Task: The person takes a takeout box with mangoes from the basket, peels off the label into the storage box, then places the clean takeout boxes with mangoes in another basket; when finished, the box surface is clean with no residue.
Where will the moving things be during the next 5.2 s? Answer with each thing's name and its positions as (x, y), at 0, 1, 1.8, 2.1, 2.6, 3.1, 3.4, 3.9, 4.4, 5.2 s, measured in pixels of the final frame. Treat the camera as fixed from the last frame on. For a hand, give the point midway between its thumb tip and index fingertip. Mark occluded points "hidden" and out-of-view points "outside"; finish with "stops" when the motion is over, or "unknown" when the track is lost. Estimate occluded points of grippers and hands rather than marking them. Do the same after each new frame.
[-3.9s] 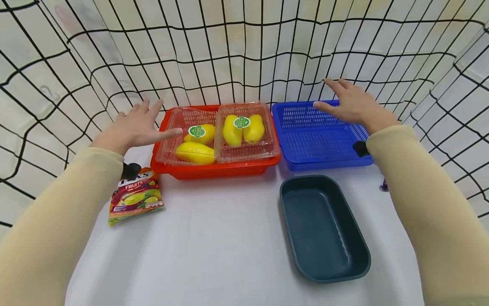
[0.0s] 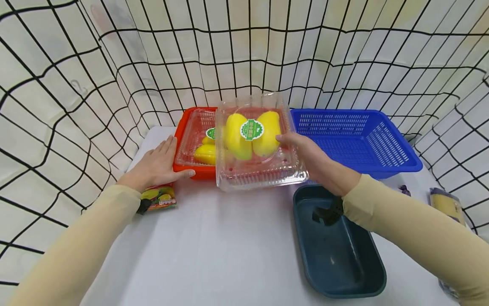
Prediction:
clear takeout box with mangoes: (258, 142) (245, 239) (249, 241) (249, 241) (250, 241) (249, 240) (248, 239) (248, 242) (242, 238) (239, 231)
round green sticker label: (251, 130) (237, 227) (246, 228) (245, 227) (246, 227) (246, 228) (247, 228) (247, 230) (242, 224) (238, 219)
left hand: (178, 154) (177, 155) (178, 154) (177, 151) (233, 203) (234, 209) (236, 209) (225, 204) (203, 233) (204, 197)
right hand: (267, 138) (257, 227) (263, 231) (264, 230) (265, 230) (267, 213) (252, 187) (246, 194) (251, 196) (254, 193)

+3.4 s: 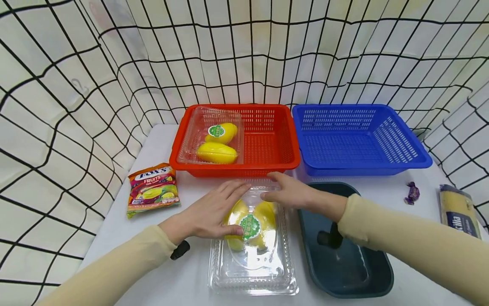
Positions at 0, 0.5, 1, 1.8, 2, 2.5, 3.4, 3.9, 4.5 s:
clear takeout box with mangoes: (251, 238) (251, 240) (246, 236) (243, 229) (242, 225) stops
round green sticker label: (250, 226) (250, 229) (246, 222) (241, 217) stops
left hand: (239, 207) (227, 203) (206, 231) (207, 195) (202, 189) (201, 190) (205, 195) stops
right hand: (255, 185) (249, 192) (254, 194) (257, 191) (261, 192) (255, 196) (241, 201) (224, 216) (224, 217)

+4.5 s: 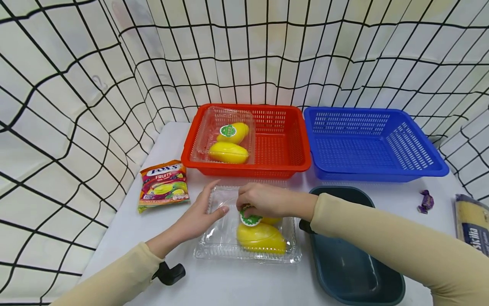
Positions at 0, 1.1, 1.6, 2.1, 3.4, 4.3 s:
round green sticker label: (251, 217) (253, 216) (257, 205) (294, 200) (323, 220) (323, 223)
right hand: (233, 216) (235, 213) (243, 195) (285, 190) (314, 212) (314, 213)

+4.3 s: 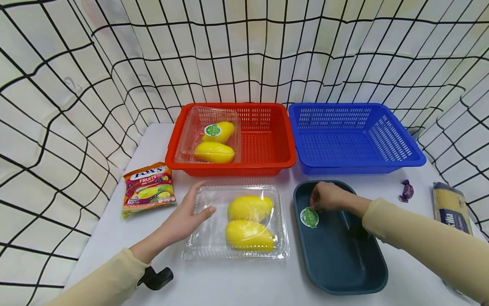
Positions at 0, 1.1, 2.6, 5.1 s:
clear takeout box with mangoes: (237, 222) (237, 222) (237, 230) (394, 136)
left hand: (203, 194) (194, 200) (208, 186) unknown
right hand: (302, 208) (255, 190) (238, 198) (406, 124)

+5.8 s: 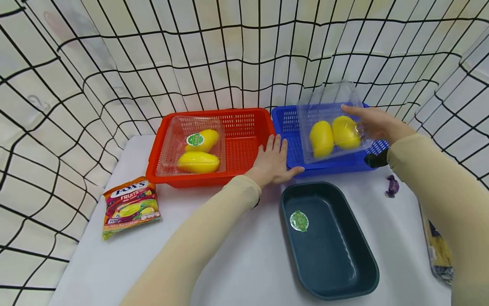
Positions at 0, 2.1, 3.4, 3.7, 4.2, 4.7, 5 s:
clear takeout box with mangoes: (334, 123) (316, 136) stops
right hand: (338, 109) (324, 127) (323, 141) (323, 139) (330, 130) (277, 140) (257, 154)

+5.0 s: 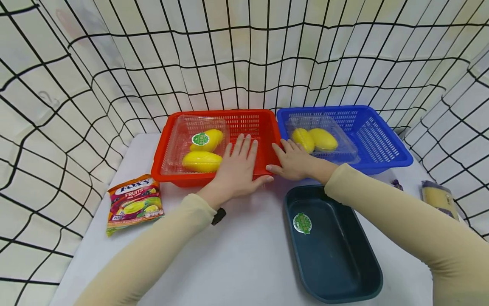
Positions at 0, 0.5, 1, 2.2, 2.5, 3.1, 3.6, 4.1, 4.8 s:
clear takeout box with mangoes: (198, 144) (198, 144) (198, 144) (198, 144) (198, 145) (197, 141) (196, 139) (204, 127) (228, 150)
left hand: (253, 159) (169, 154) (166, 159) unknown
right hand: (261, 155) (262, 156) (257, 150) (215, 130) (213, 137) (201, 130) (201, 132) (211, 119) (239, 138)

